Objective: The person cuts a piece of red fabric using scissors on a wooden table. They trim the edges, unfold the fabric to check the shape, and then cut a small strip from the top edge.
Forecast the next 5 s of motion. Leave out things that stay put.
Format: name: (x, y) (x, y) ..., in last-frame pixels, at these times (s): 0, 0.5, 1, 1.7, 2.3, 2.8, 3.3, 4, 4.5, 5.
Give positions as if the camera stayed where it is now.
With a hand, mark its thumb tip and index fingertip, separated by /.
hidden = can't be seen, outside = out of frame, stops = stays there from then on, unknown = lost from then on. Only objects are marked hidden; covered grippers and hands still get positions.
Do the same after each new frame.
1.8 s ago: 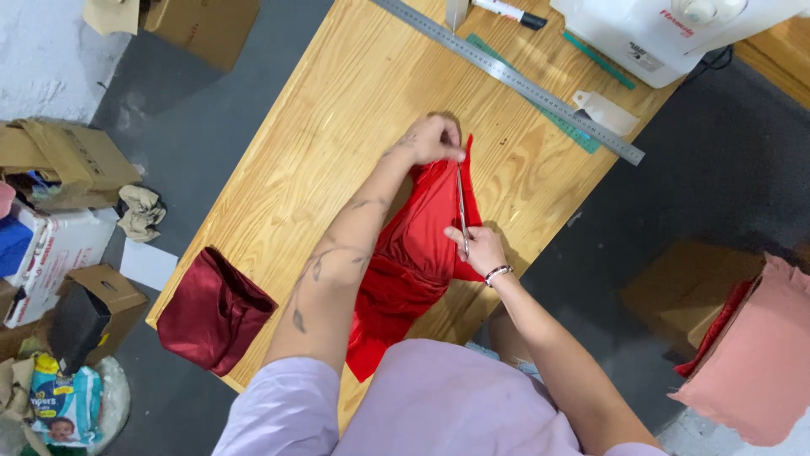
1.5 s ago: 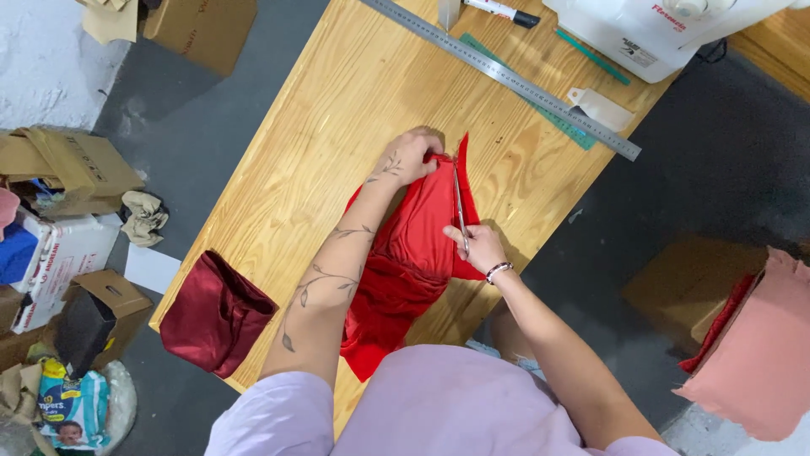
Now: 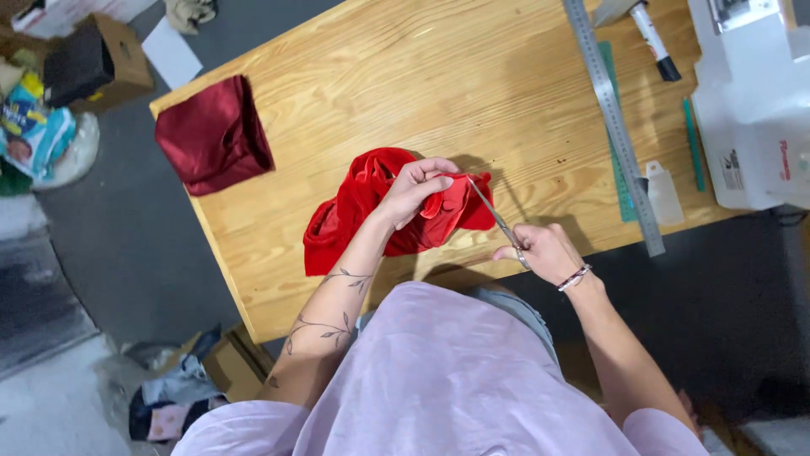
left hand: (450, 185)/(456, 171) (451, 190)/(455, 195) (438, 174)/(439, 199) (450, 205)/(450, 198) (444, 204)/(452, 204) (447, 215)/(453, 217) (448, 212)/(455, 216) (448, 217)/(457, 223) stops
right hand: (494, 253)/(524, 253) (509, 251)/(536, 233) (522, 234)/(538, 222) (539, 231)/(557, 226) (537, 227)/(551, 219) (522, 239)/(541, 218) (527, 238)/(551, 217) (526, 232)/(541, 213) (522, 242)/(544, 213) (528, 240)/(554, 211)

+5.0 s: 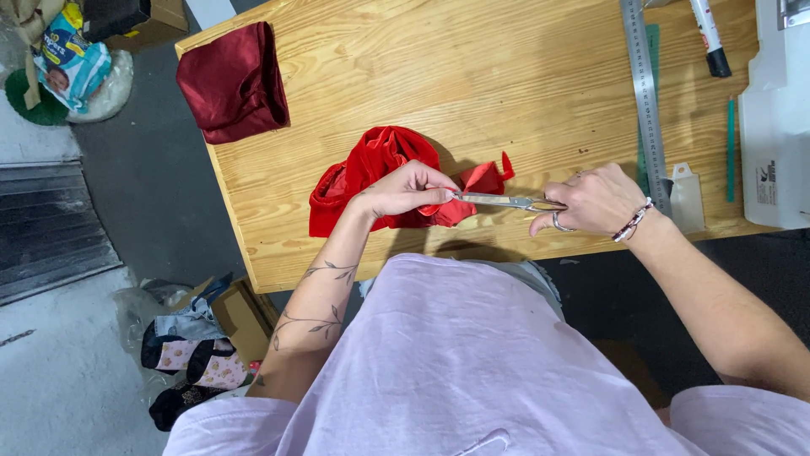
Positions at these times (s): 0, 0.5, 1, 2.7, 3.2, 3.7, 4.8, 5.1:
red velvet halter top: (372, 179) (372, 179) (380, 179) (399, 181) (407, 168) (416, 155) (437, 235) (464, 221)
metal scissors: (516, 201) (523, 195) (551, 150) (554, 141) stops
red fabric scrap: (487, 177) (487, 177) (487, 177) outside outside outside hidden hidden
left hand: (451, 196)/(461, 203) (451, 194)/(463, 199) (446, 209)/(449, 201) (416, 205)/(417, 201) unknown
right hand: (533, 229)/(566, 203) (537, 221)/(569, 201) (542, 180)/(571, 192) outside outside outside (564, 180)/(543, 174) (496, 244)/(495, 219)

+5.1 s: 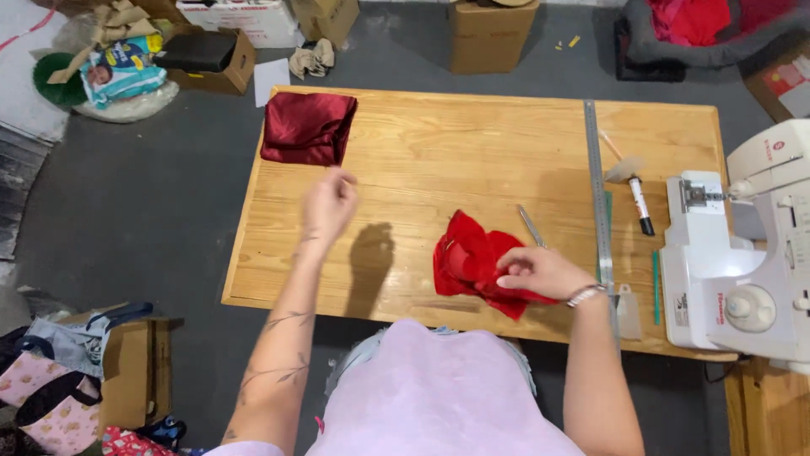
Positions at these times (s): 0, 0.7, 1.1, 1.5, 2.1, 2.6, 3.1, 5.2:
red velvet halter top: (478, 263) (474, 266) (445, 228) (411, 233) (443, 264) (428, 268) (429, 252) (440, 222)
left hand: (347, 187)/(352, 183) (435, 222)/(428, 216) (419, 158)/(418, 160) (422, 155)/(433, 158) (440, 209)/(439, 168) (434, 186)/(464, 165) (413, 172)/(418, 183) unknown
right hand: (502, 284)/(500, 270) (478, 227)/(481, 222) (498, 192)/(493, 175) (460, 264)/(471, 168) (509, 167)/(511, 176) (458, 202)/(470, 184) (497, 177)/(501, 169) (508, 223)/(508, 233)

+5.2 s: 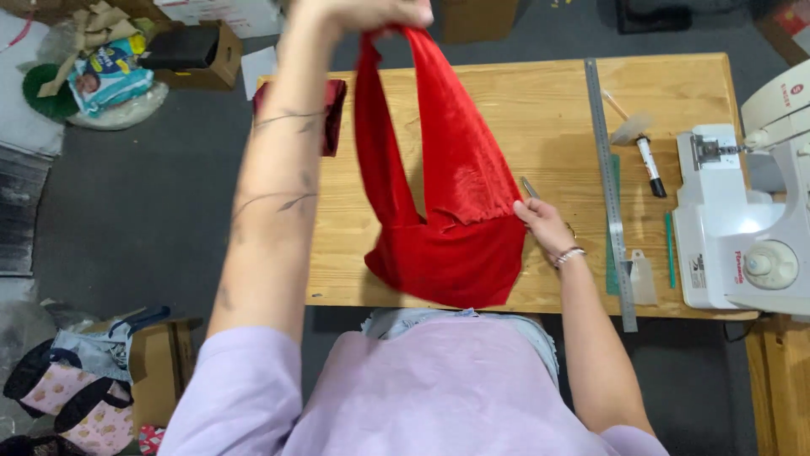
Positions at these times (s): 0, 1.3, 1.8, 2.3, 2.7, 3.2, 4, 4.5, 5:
red velvet halter top: (445, 209) (456, 207) (451, 206) (458, 200) (470, 191) (461, 197) (453, 207) stops
metal scissors: (532, 194) (532, 194) (532, 194) (532, 194) (532, 194) (550, 224) (466, 177) (449, 177) (483, 175)
right hand: (515, 204)/(516, 215) (436, 164)/(440, 152) (454, 147)/(458, 143) (556, 148)/(561, 146) (501, 176)/(504, 170) (546, 249)/(562, 239) (464, 189)/(463, 218) (442, 193)/(451, 215) (469, 196)/(481, 207)

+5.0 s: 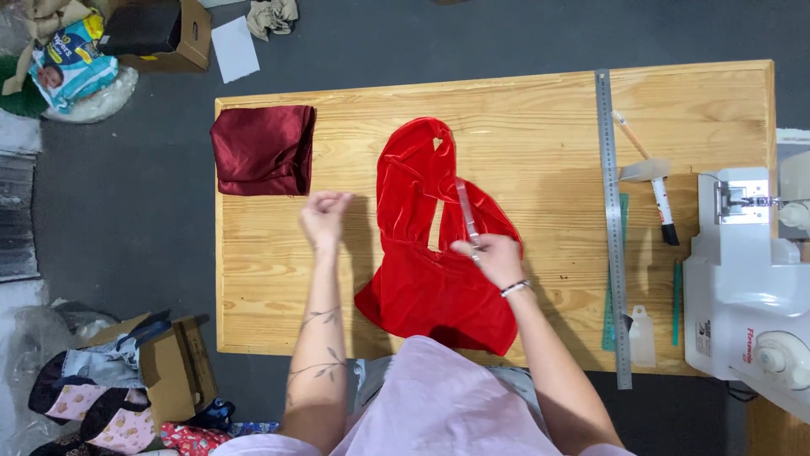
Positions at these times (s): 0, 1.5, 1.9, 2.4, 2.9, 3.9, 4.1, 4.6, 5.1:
metal scissors: (471, 225) (474, 288) (464, 277) (461, 275) (459, 278) (562, 273) (561, 274) (554, 275) (556, 288)
loose red threads: hidden hidden hidden hidden hidden (289, 278) (288, 282) (258, 292) (258, 292)
left hand: (351, 197)/(340, 195) (413, 242)/(415, 237) (421, 247)/(422, 242) (415, 250)/(417, 244) (408, 261)/(410, 254) (345, 279)/(335, 259) (365, 285)/(350, 256) (326, 280)/(301, 269) (366, 298)/(368, 287)
right hand: (456, 245)/(471, 251) (487, 318)/(501, 305) (473, 302)/(494, 285) (466, 300)/(491, 286) (467, 299)/(488, 290) (555, 288)/(567, 287) (557, 290)/(568, 288) (551, 294)/(563, 288) (486, 331)/(487, 319)

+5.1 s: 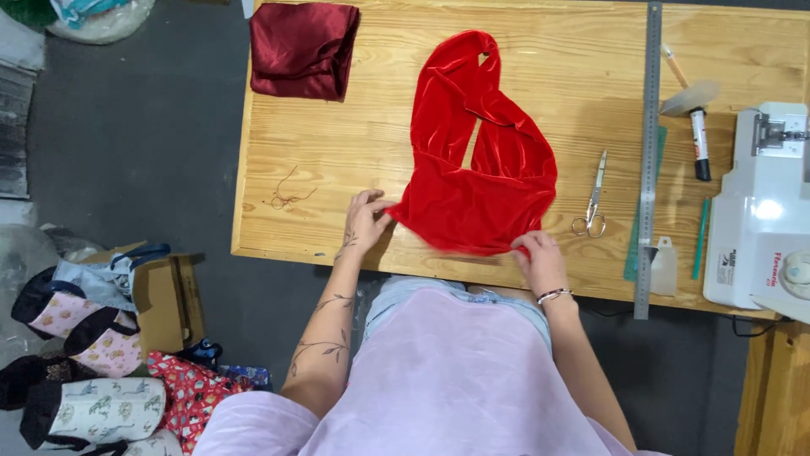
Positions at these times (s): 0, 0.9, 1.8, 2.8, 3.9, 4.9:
red velvet halter top: (476, 168) (481, 131) (480, 105) (475, 162) (461, 172) (473, 158)
left hand: (391, 215)/(394, 204) (379, 119)/(388, 100) (386, 165)/(386, 152) (381, 241)/(379, 234) (518, 193)/(510, 158) (504, 177)/(498, 151)
right hand: (510, 255)/(512, 242) (601, 162)/(607, 140) (558, 185)/(557, 174) (565, 259)/(569, 253) (475, 47)/(480, 24) outside

